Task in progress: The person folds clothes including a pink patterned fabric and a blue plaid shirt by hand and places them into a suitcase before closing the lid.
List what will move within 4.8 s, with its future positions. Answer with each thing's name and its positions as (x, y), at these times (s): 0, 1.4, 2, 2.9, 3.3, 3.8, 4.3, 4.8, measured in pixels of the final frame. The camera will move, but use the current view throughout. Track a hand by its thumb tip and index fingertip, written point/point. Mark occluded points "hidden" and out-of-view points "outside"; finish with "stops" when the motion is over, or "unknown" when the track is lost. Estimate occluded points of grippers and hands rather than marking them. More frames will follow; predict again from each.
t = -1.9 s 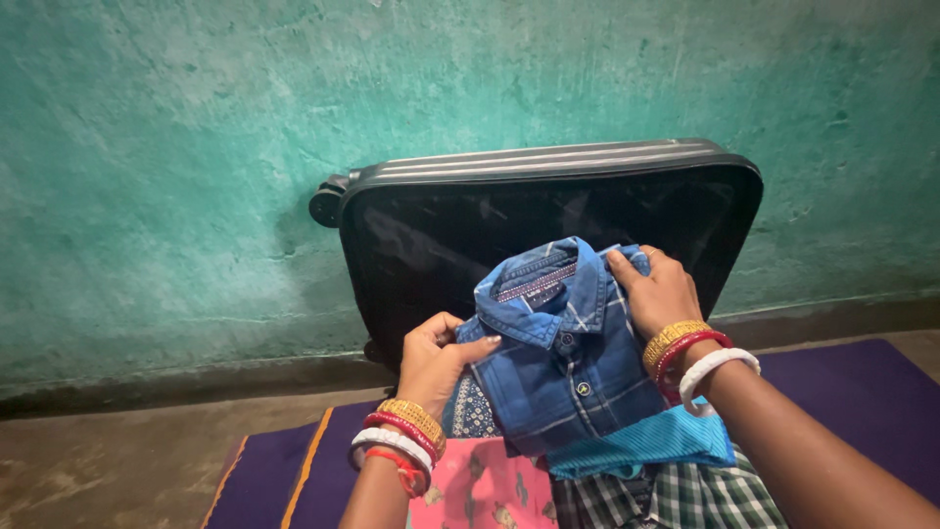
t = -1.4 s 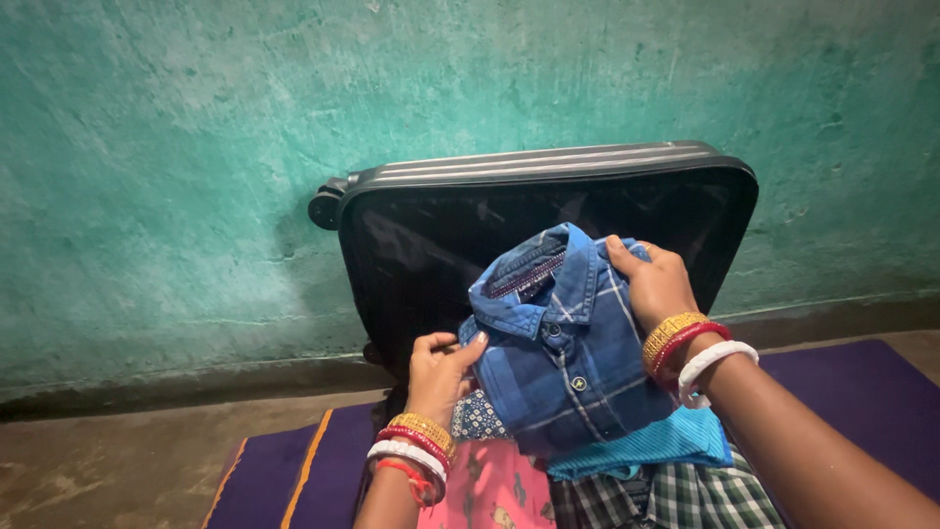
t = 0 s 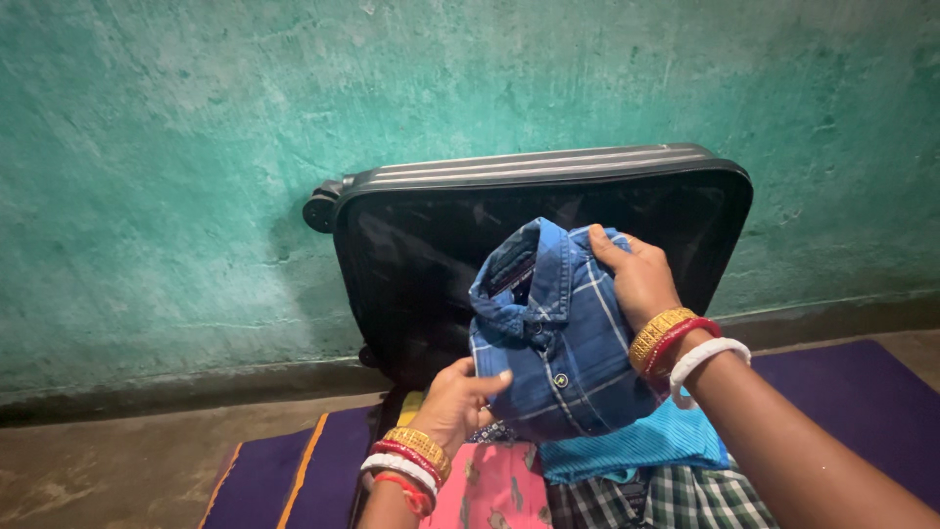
blue plaid shirt: (561, 338) (564, 378) (564, 407) (567, 411) (537, 403) (549, 402) (556, 385) (552, 360)
left hand: (504, 373)/(504, 362) (464, 315)/(452, 308) (543, 343)/(539, 342) (515, 310)/(539, 313) (489, 307)/(518, 305) (540, 325)/(547, 310) (514, 292)/(530, 298) (471, 285)/(492, 282)
right hand: (595, 228)/(578, 242) (547, 261)/(538, 276) (528, 310)/(522, 293) (533, 308)/(535, 294) (524, 312)/(531, 301) (518, 307)/(526, 290) (546, 294)/(590, 231) (572, 292)/(564, 295)

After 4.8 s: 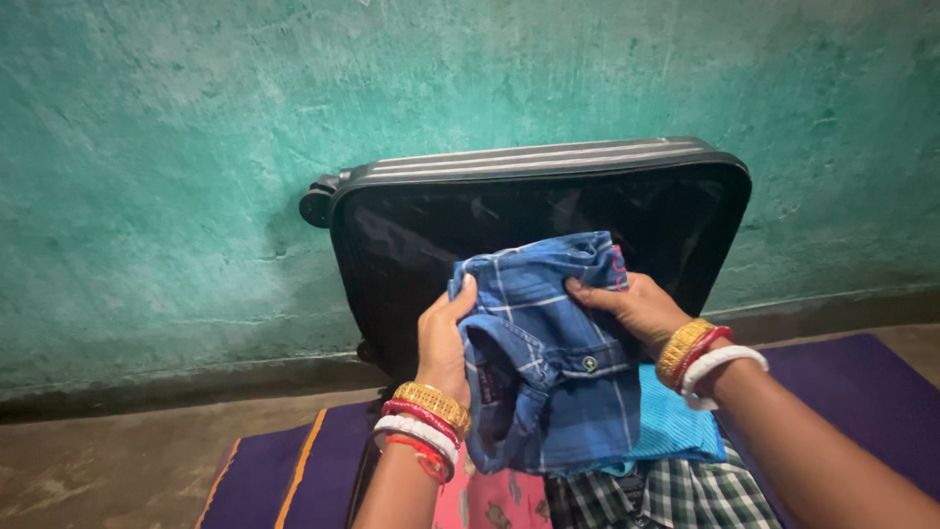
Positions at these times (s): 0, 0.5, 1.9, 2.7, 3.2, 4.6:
blue plaid shirt: (551, 356) (558, 371) (527, 339) (517, 329) (551, 351) (528, 376)
left hand: (469, 280)/(491, 277) (536, 337)/(482, 299) (472, 269)/(486, 279) (441, 282)/(456, 284) (488, 356)/(449, 294) (457, 282)/(482, 302)
right hand: (571, 287)/(563, 291) (541, 293)/(539, 297) (580, 320)/(577, 296) (568, 265)/(566, 268) (540, 296)/(533, 278) (509, 300)/(502, 282)

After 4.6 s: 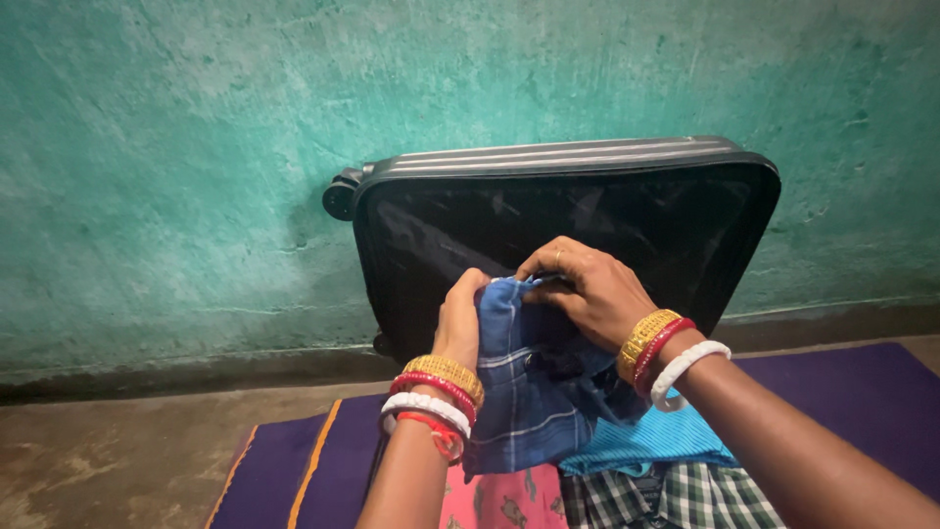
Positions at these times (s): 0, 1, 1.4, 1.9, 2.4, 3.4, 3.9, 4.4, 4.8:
blue plaid shirt: (546, 375) (550, 370) (561, 364) (521, 332) (505, 297) (555, 339) (553, 350) (564, 366) (556, 382)
left hand: (476, 278)/(500, 299) (523, 265)/(513, 257) (539, 320)/(535, 323) (495, 289)/(487, 297) (475, 267)/(478, 282) (496, 280)/(515, 284) (457, 272)/(500, 290) (489, 300)/(503, 336) (537, 302)/(548, 319)
right hand: (530, 298)/(523, 279) (544, 291)/(542, 271) (545, 282)/(546, 267) (580, 272)/(607, 255) (568, 276)/(541, 348) (612, 276)/(611, 283) (597, 285)/(590, 288) (581, 312)/(575, 288) (543, 324)/(535, 293)

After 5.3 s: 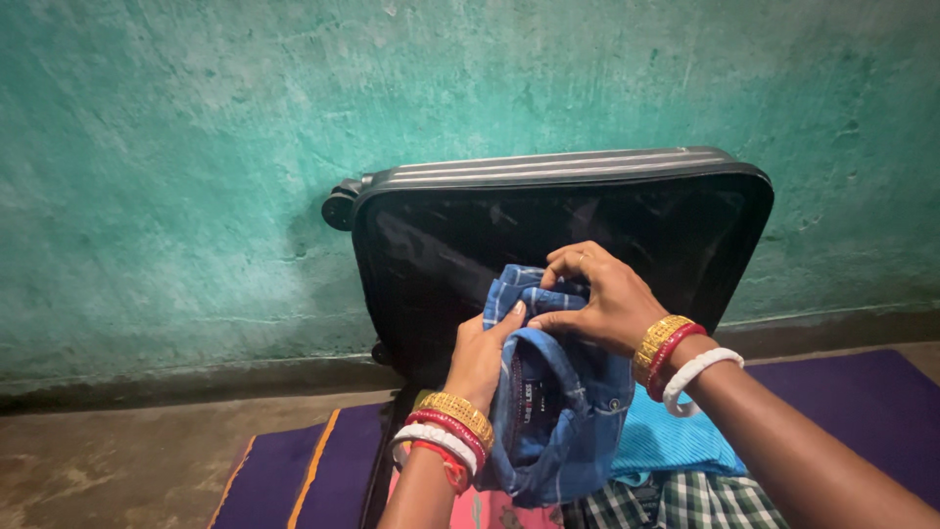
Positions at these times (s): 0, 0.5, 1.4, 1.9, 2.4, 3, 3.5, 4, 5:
blue plaid shirt: (561, 391) (544, 382) (560, 391) (564, 387) (572, 370) (533, 312) (533, 371) (512, 399) (521, 400)
left hand: (519, 306)/(535, 318) (496, 299)/(523, 315) (563, 333)/(568, 320) (543, 313)/(544, 301) (529, 296)/(530, 301) (456, 312)/(507, 325) (481, 360)/(482, 361) (463, 393)/(443, 389) (510, 402)/(487, 371)
right hand: (536, 331)/(550, 286) (540, 324)/(546, 302) (538, 313)/(553, 295) (538, 328)/(546, 260) (554, 320)/(562, 288) (576, 242)/(567, 251) (592, 350)/(590, 359) (567, 398)/(596, 377) (530, 401)/(548, 374)

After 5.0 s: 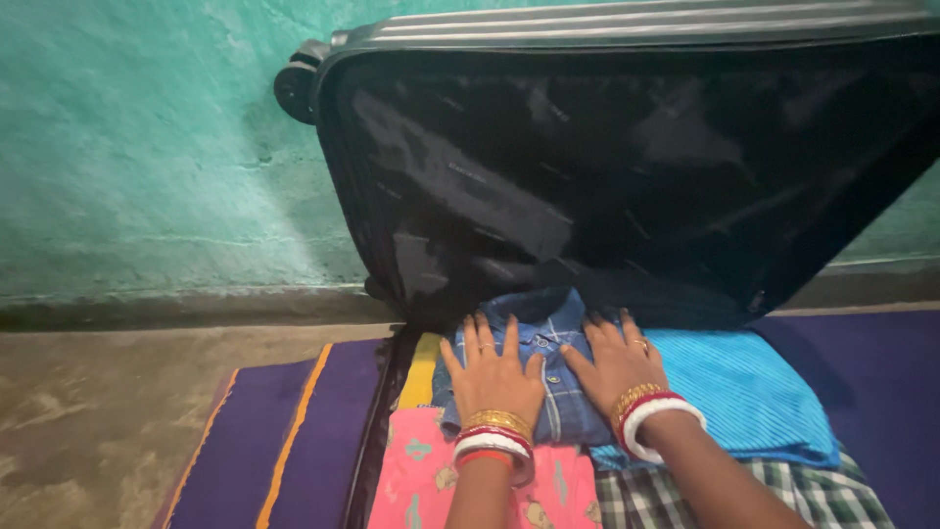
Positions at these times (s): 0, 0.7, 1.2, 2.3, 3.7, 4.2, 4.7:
gray hard-shell suitcase lid: (609, 173) (609, 173) (609, 173) (644, 171) (645, 360) (627, 392) (628, 417)
left hand: (540, 353)/(510, 311) (552, 327)/(522, 281) (562, 200)/(566, 92) (513, 117)/(547, 61) outside/(535, 411) outside/(540, 528) (570, 528)/(536, 443)
right hand: (565, 350)/(588, 316) (592, 313)/(603, 275) (684, 166)/(756, 60) (731, 131)/(745, 79) outside/(666, 456) outside outside/(677, 528)

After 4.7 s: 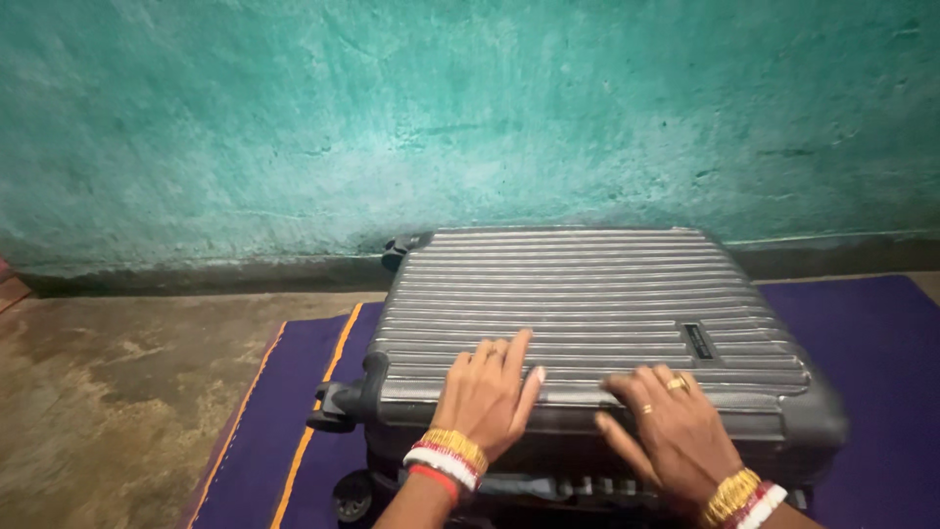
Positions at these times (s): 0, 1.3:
left hand: (541, 376)/(523, 332) (565, 340)/(531, 310)
right hand: (603, 420)/(607, 379) (612, 346)/(633, 308)

